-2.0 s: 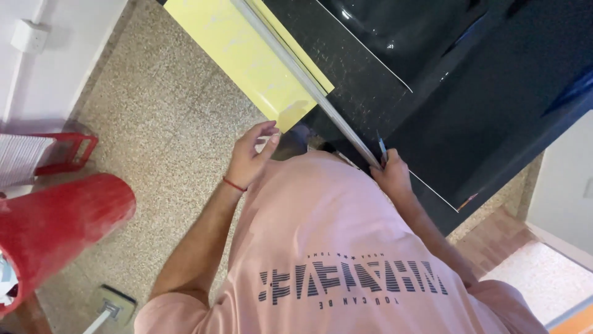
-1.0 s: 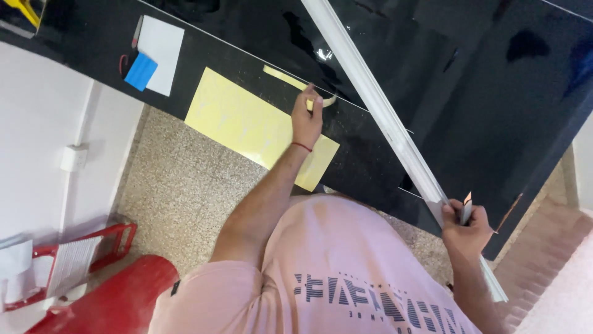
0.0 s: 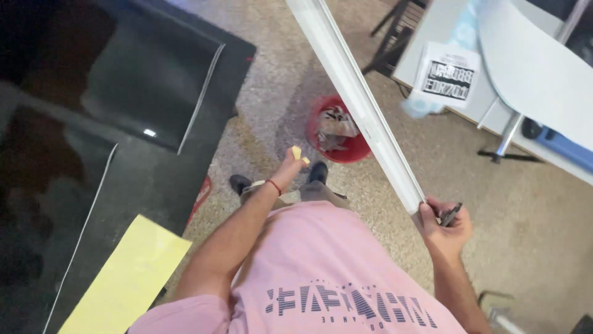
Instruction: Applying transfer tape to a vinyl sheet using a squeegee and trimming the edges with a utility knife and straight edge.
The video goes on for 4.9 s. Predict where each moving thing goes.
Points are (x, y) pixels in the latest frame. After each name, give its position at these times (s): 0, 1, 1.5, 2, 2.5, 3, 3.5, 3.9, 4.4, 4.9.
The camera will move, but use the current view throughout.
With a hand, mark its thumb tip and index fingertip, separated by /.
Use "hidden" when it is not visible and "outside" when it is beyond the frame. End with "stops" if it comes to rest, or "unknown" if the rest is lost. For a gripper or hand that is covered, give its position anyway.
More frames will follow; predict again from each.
long metal straight edge: (357, 102) (362, 101) (170, 181) (150, 227) (190, 185) (164, 220) (171, 215) (174, 218) (168, 216) (165, 217)
silver utility knife: (450, 215) (485, 196) (308, 210) (203, 206) (185, 134) (190, 149) (197, 151) (203, 155) (196, 152) (190, 152)
yellow rectangular sheet: (125, 281) (125, 281) (138, 295) (127, 296) (140, 283) stops
narrow yellow offcut strip: (299, 155) (332, 118) (332, 118) hidden hidden hidden hidden hidden hidden hidden
left hand: (306, 164)/(298, 150) (224, 217)/(226, 204) (138, 279)/(117, 277) (114, 303)/(109, 327) (111, 328)/(113, 327) (96, 325)/outside (96, 324)/outside (97, 323)/outside (92, 324)/outside (91, 322)/outside
right hand: (424, 204)/(433, 207) (453, 187)/(459, 184) (291, 212)/(307, 211) (211, 211)/(216, 210) (195, 141)/(194, 132) (201, 150)/(194, 151) (210, 142)/(199, 146) (214, 144)/(204, 147) (209, 142)/(198, 144) (205, 140)/(193, 143)

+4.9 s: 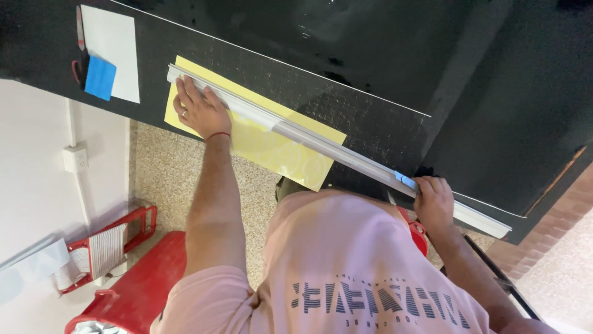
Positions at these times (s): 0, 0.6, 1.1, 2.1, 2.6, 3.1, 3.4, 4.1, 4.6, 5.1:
long metal straight edge: (332, 151) (308, 146) (270, 138) (318, 160) (344, 169) stops
silver utility knife: (406, 181) (355, 134) (198, 72) (411, 185) (402, 133) (410, 143) (410, 143) (410, 143) (410, 143) hidden
narrow yellow offcut strip: hidden hidden hidden (258, 103) (280, 94) (337, 224) (296, 222) (325, 208) (355, 243) outside
glossy black vinyl sheet with white backing: (521, 111) (521, 111) (521, 111) (521, 111) (521, 111) (521, 111) (558, 107) outside outside outside
left hand: (207, 88)/(186, 76) (221, 90)/(188, 81) (271, 132)/(217, 103) (272, 129)/(217, 100) (287, 103)/(282, 98) (323, 210)/(324, 208) (307, 235)/(302, 228) (341, 213)/(325, 217) (396, 250)/(387, 242) outside
right hand: (417, 193)/(414, 182) (363, 151)/(363, 129) (211, 77)/(200, 63) (425, 193)/(413, 174) (403, 162)/(409, 138) (428, 192)/(455, 178) (483, 189)/(531, 205) outside outside outside

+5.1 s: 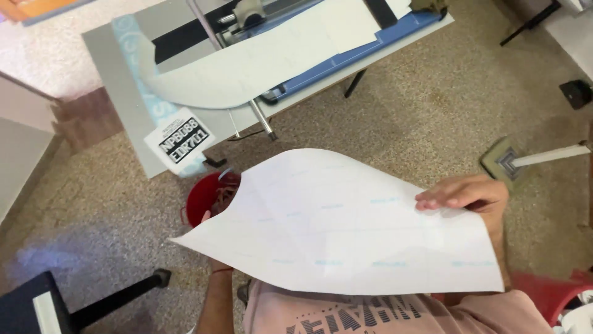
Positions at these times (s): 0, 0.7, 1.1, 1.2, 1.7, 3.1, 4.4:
narrow yellow offcut strip: (191, 244) (253, 75) (284, 35) (282, 30) (281, 52) (279, 45) (327, 24)
glossy black vinyl sheet with white backing: (338, 225) (394, 50) (374, 24) (374, 11) (355, 38) (343, 37) outside
left hand: (225, 216)/(225, 217) (260, 59)/(256, 68) (288, 20)/(282, 33) (287, 14)/(281, 29) (285, 31)/(274, 49) (276, 26)/(269, 42) (336, 10)/(313, 3)
right hand: (456, 220)/(448, 200) (519, 14)/(526, 9) outside outside outside outside outside

